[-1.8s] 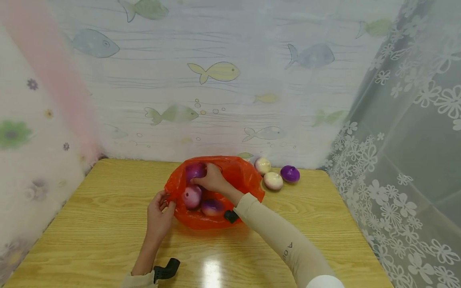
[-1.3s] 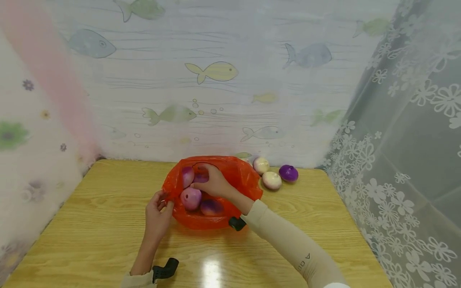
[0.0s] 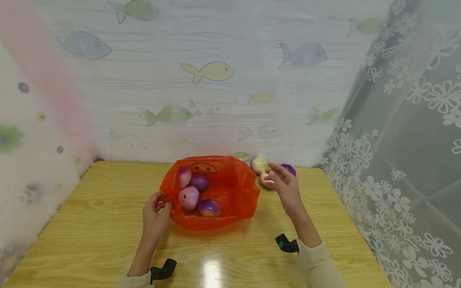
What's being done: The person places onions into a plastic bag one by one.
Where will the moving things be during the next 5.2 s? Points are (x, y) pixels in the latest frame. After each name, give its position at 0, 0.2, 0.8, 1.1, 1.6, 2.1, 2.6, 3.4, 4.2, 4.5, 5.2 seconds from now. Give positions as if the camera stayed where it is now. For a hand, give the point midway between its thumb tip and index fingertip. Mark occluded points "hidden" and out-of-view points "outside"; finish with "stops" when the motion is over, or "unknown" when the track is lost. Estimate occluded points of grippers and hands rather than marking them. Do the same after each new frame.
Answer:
white onion: (267, 179) (267, 179) (267, 179) (268, 179) (268, 182) (269, 181) (264, 173) (209, 179) (211, 180) (211, 180) (225, 192)
right hand: (267, 169) (273, 177) (279, 182) (275, 179) (269, 180) (272, 178) (268, 171) (210, 173) (212, 177) (213, 176) (215, 169)

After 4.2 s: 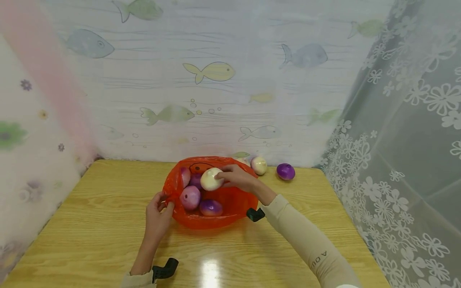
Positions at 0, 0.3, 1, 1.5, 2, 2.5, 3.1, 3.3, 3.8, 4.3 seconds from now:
white onion: (212, 179) (212, 179) (225, 192) stops
right hand: (213, 176) (213, 176) (216, 169) (235, 153) (268, 159) (293, 177) (294, 173) (292, 171) (287, 171) (288, 171)

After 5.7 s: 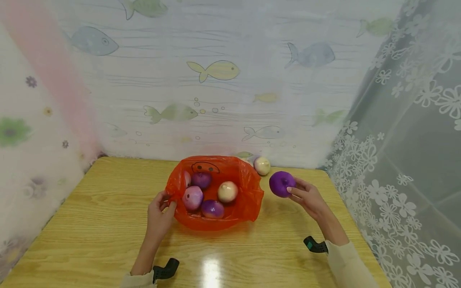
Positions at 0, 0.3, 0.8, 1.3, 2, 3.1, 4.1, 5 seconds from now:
bright purple onion: (282, 184) (277, 185) (254, 189) (223, 192) (208, 179) (211, 181) (210, 187) (210, 187)
right hand: (287, 183) (281, 183) (258, 187) (227, 188) (211, 176) (212, 180) (221, 165) (266, 157)

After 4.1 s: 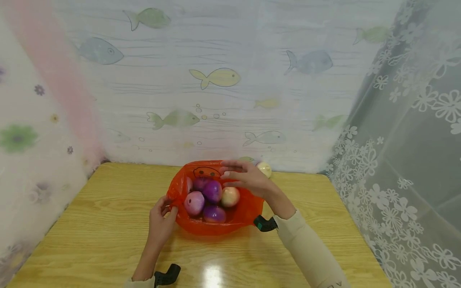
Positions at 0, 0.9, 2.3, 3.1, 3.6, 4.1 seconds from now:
white onion with purple tinge: (264, 169) (264, 169) (263, 171) (264, 173) (268, 174) (275, 173)
right hand: (222, 169) (267, 161) (266, 171) (264, 172) (268, 172) (279, 171)

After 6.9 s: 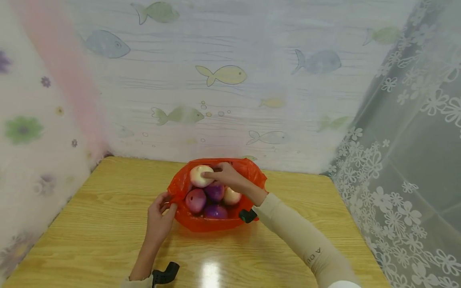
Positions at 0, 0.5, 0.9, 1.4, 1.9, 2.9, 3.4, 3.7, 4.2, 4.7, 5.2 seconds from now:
red plastic bag: (217, 195) (217, 195) (216, 195) (216, 195) (214, 195) (209, 200) (208, 201) (208, 200) (208, 201) (206, 201) (204, 203)
left hand: (174, 197) (174, 197) (173, 197) (171, 197) (166, 197) (156, 203) (154, 204) (154, 204) (155, 203) (152, 203) (149, 203)
right hand: (200, 174) (199, 170) (210, 168) (258, 150) (275, 158) (261, 166) (254, 167) (252, 167) (248, 170) stops

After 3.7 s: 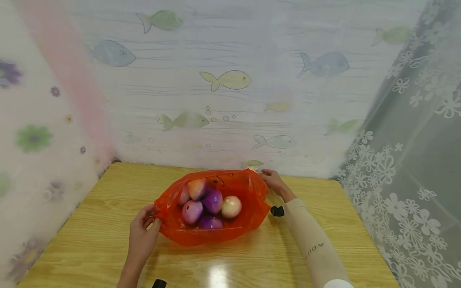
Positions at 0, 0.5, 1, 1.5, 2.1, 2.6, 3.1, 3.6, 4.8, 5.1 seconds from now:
white onion with purple streaks: (252, 168) (252, 168) (252, 168) (252, 168) (242, 171) (247, 170) (251, 168) (256, 166) (259, 166) hidden
right hand: (258, 172) (254, 175) (254, 175) (250, 174) (245, 174) (249, 172) (254, 168) (256, 162) (258, 154) (236, 170)

